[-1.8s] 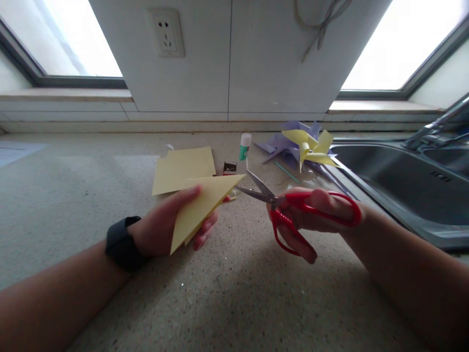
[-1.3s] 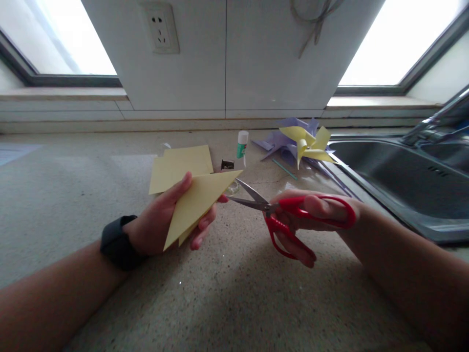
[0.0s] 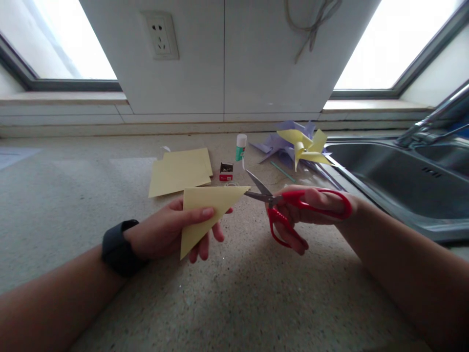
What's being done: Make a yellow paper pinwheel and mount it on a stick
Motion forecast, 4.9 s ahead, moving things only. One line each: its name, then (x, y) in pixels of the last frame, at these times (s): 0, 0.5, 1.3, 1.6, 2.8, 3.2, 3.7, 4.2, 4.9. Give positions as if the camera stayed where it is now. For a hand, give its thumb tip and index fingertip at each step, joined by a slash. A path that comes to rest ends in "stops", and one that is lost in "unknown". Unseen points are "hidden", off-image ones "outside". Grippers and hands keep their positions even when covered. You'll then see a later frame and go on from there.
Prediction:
folded yellow paper: (204, 209) (212, 212) (218, 223) (218, 222) (218, 223) (218, 223) (219, 221) (222, 230) (222, 229)
red-handled scissors: (285, 205) (301, 214) (305, 222) (303, 221) (303, 220) (303, 220) (305, 219) (303, 225) (303, 225)
left hand: (216, 209)/(224, 215) (216, 217)/(225, 226) (220, 235)/(236, 238) (220, 234)/(236, 236) (224, 240)/(240, 239) (222, 240)/(233, 238) (225, 234)/(233, 241) (227, 241)/(232, 257) (221, 244)/(240, 222)
right hand: (311, 186)/(284, 232) (331, 199)/(283, 223) (350, 219)/(312, 252) (345, 218)/(326, 245) (339, 222)/(331, 241) (333, 221)/(326, 237) (347, 227)/(324, 243) (349, 230)/(325, 248) (337, 237)/(320, 242)

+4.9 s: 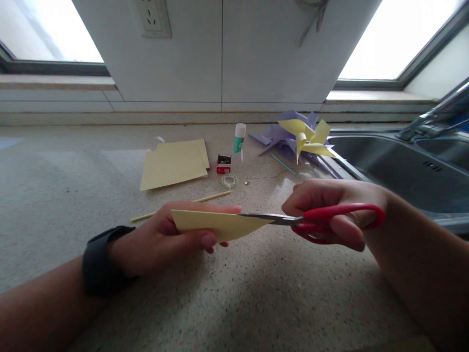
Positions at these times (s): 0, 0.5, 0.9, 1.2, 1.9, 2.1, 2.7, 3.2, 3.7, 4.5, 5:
folded yellow paper: (218, 224) (221, 228) (221, 229) (221, 230) (222, 238) (221, 238) (219, 240) (219, 240) (218, 240) (219, 241) (223, 228)
red-handled scissors: (308, 220) (307, 227) (306, 228) (306, 229) (299, 239) (300, 239) (296, 244) (295, 245) (293, 245) (292, 245) (300, 233)
left hand: (217, 240)/(239, 216) (224, 236)/(243, 242) (222, 240)/(243, 245) (223, 240)/(244, 245) (224, 248)/(245, 252) (223, 248)/(244, 253) (226, 248)/(250, 250) (225, 249)/(253, 245) (227, 250)/(255, 244) (227, 252)/(256, 239) (225, 238)/(251, 211)
right hand: (350, 234)/(324, 238) (367, 246)/(327, 239) (348, 250)/(323, 240) (356, 273)/(319, 237) (346, 293)/(315, 242) (338, 291)/(318, 240) (328, 283)/(313, 244) (325, 284)/(310, 244) (318, 287)/(310, 244) (311, 300)/(308, 246) (334, 287)/(310, 234)

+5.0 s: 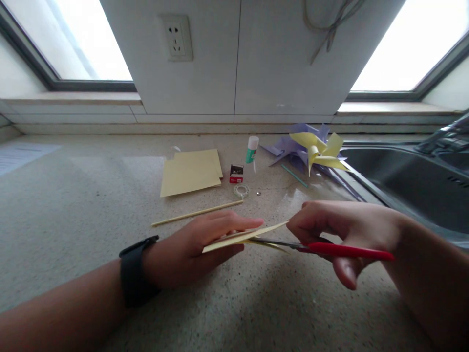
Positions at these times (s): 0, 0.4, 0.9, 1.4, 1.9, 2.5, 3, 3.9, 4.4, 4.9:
folded yellow paper: (240, 239) (235, 232) (223, 222) (224, 203) (234, 209) (233, 204) (235, 213) (243, 207) (242, 228) (229, 232)
red-handled scissors: (315, 248) (297, 243) (293, 224) (289, 198) (290, 188) (288, 187) (282, 184) (297, 172) (283, 190) (331, 230)
left hand: (243, 248)/(268, 224) (222, 321)/(259, 220) (145, 311)/(243, 225) (229, 276)/(234, 214) (239, 223)/(241, 206) (234, 215)/(238, 200) (237, 219)/(234, 196) (226, 213)/(170, 150) (232, 229)/(256, 213) (230, 236)/(248, 227)
right hand: (351, 304)/(325, 249) (326, 292)/(312, 247) (314, 247)/(303, 233) (286, 208)/(291, 212) (287, 197)/(296, 205) (278, 197)/(282, 206) (268, 189)/(271, 199) (276, 186)/(281, 188) (276, 210)/(280, 213) (376, 275)/(339, 236)

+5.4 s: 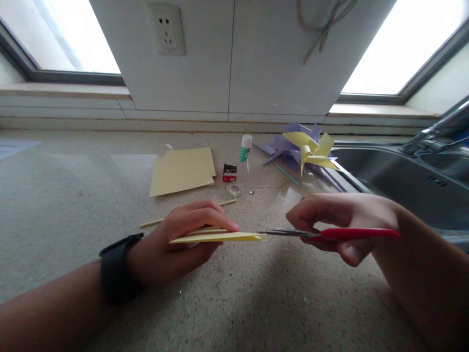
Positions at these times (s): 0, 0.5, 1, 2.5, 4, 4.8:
folded yellow paper: (220, 237) (220, 239) (220, 239) (225, 256) (227, 249) (229, 250)
red-handled scissors: (323, 235) (323, 239) (324, 238) (323, 248) (319, 248) (316, 251)
left hand: (222, 240)/(242, 233) (222, 242)/(240, 237) (222, 243)/(241, 237) (227, 264)/(258, 255) (229, 259)/(260, 245) (228, 259)/(259, 247)
right hand: (374, 288)/(332, 241) (371, 293)/(333, 242) (362, 289)/(334, 241) (377, 311)/(334, 250) (358, 302)/(334, 250) (350, 304)/(332, 253)

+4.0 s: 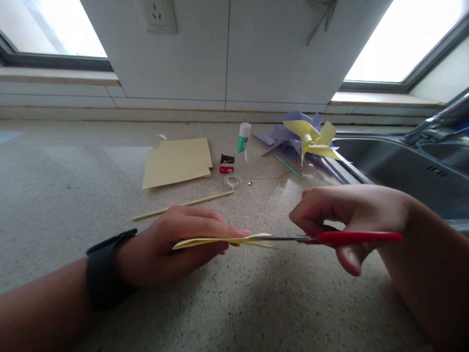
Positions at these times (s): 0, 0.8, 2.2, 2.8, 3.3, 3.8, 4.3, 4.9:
folded yellow paper: (224, 241) (225, 241) (237, 246) (239, 255) (239, 257) (240, 259) (239, 259) (241, 263)
red-handled scissors: (321, 238) (318, 241) (320, 243) (321, 248) (320, 251) (318, 254) (315, 255) (311, 259)
left hand: (226, 250)/(258, 236) (225, 251)/(257, 238) (224, 260)/(267, 231) (226, 267)/(266, 238) (229, 269)/(262, 244) (231, 269)/(261, 245) (230, 269)/(262, 243) (230, 272)/(264, 247)
right hand: (364, 293)/(336, 240) (356, 297)/(334, 243) (371, 317)/(336, 242) (379, 326)/(334, 246) (379, 327)/(337, 248) (372, 328)/(336, 251) (366, 336)/(334, 252) (333, 334)/(327, 258)

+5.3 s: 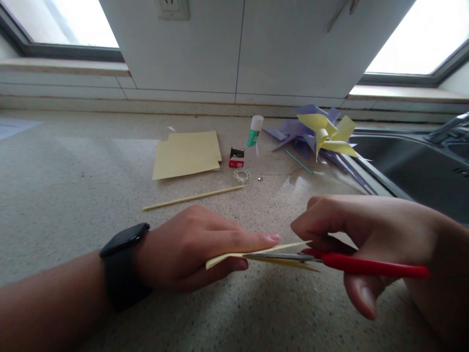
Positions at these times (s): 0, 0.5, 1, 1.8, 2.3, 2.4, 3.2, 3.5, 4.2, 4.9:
folded yellow paper: (256, 256) (257, 256) (257, 257) (258, 257) (258, 256) (258, 255) (257, 255) (257, 250) (256, 243) (255, 238)
red-handled scissors: (328, 259) (326, 261) (323, 260) (322, 259) (321, 258) (320, 257) (322, 256) (318, 253) (314, 248) (315, 245)
left hand: (250, 269)/(279, 243) (249, 267)/(279, 244) (249, 267)/(279, 242) (251, 265)/(279, 241) (251, 263)/(278, 238) (250, 264)/(277, 238) (249, 264)/(275, 241) (248, 255)/(274, 234) (247, 251)/(274, 228) (244, 246)/(272, 223)
right hand: (367, 344)/(348, 258) (348, 329)/(344, 256) (340, 326)/(341, 258) (371, 350)/(338, 261) (361, 343)/(339, 257) (370, 345)/(338, 256) (359, 337)/(341, 254) (345, 329)/(337, 255) (335, 312)/(333, 250) (345, 309)/(335, 245)

